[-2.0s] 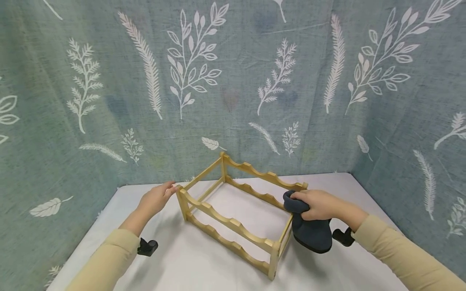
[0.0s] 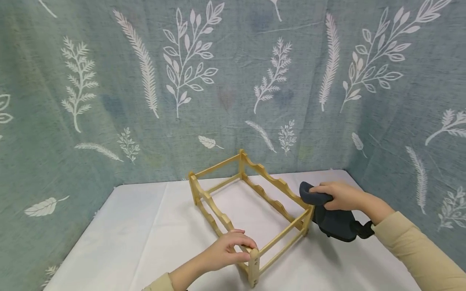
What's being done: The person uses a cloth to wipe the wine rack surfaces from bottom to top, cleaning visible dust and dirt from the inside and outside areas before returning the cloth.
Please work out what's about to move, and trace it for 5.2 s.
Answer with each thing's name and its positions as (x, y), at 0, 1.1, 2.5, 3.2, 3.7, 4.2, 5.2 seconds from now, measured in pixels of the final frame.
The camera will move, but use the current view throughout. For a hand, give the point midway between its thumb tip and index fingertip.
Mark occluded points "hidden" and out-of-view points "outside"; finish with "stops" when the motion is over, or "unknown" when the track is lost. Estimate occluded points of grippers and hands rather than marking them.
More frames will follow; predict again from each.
wooden wine rack: (249, 213) (244, 204) stops
dark grey cloth: (331, 215) (307, 234) (308, 240) (297, 246) (300, 254) (272, 277) (248, 277)
left hand: (246, 251) (202, 225) stops
right hand: (307, 198) (284, 217) (284, 210) (273, 224) (277, 222) (240, 259) (215, 272)

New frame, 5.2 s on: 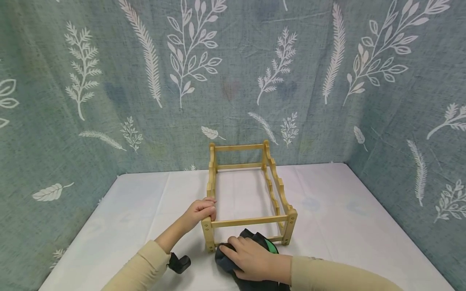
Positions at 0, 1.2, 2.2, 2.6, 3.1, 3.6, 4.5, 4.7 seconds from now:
dark grey cloth: (250, 264) (285, 261) (231, 261) (252, 259) (285, 260) (303, 261) (314, 259) (317, 250)
right hand: (217, 259) (254, 247) (202, 257) (221, 251) (253, 249) (273, 246) (284, 242) (290, 228)

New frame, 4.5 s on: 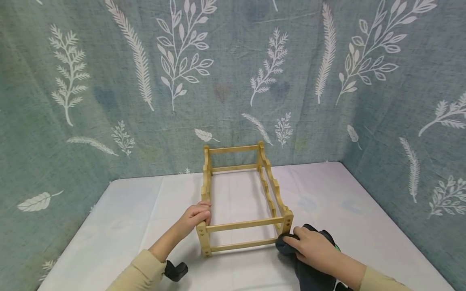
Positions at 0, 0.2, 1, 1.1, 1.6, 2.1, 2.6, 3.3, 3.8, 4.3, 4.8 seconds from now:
dark grey cloth: (310, 260) (313, 251) (309, 261) (309, 261) (309, 247) (301, 258) (300, 257) (295, 255) (298, 262) (300, 259) (311, 229)
right hand: (280, 244) (285, 229) (279, 248) (279, 248) (286, 225) (278, 238) (283, 231) (281, 230) (280, 239) (284, 233) (307, 210)

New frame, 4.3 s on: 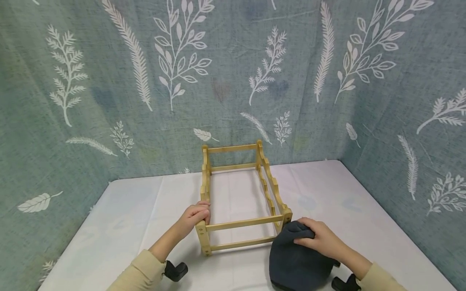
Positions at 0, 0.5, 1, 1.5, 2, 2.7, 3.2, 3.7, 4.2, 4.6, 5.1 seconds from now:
dark grey cloth: (299, 257) (310, 227) (293, 239) (300, 250) (301, 249) (291, 242) (243, 253) (223, 260) (234, 254) (263, 249) (275, 250)
right hand: (283, 232) (305, 209) (280, 226) (275, 239) (278, 255) (278, 237) (233, 241) (215, 239) (225, 235) (256, 231) (266, 229)

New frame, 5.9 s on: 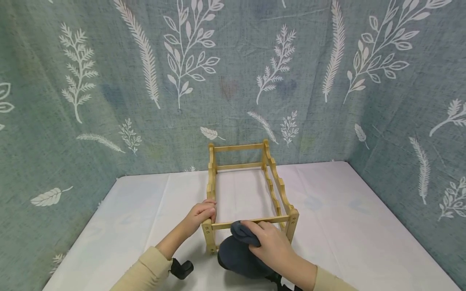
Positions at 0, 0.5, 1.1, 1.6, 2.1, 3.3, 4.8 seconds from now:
dark grey cloth: (244, 251) (288, 247) (229, 266) (214, 257) (221, 271) (217, 260) (287, 237)
right hand: (237, 233) (280, 229) (220, 246) (207, 243) (207, 255) (200, 235) (285, 205)

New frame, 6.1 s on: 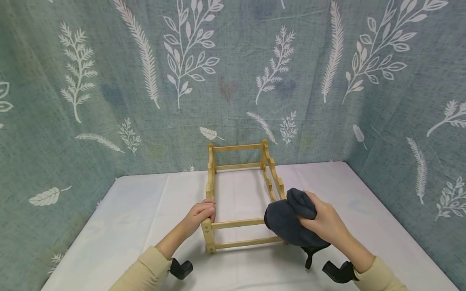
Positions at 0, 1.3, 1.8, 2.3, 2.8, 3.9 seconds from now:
wooden wine rack: (245, 195) (243, 195) (243, 196) (243, 195) (243, 195) (246, 208)
dark grey cloth: (294, 221) (235, 177) (230, 179) (242, 180) (252, 180) (240, 188)
left hand: (204, 213) (204, 215) (202, 216) (202, 215) (200, 216) (203, 233)
right hand: (290, 204) (223, 164) (213, 169) (227, 170) (240, 168) (222, 179)

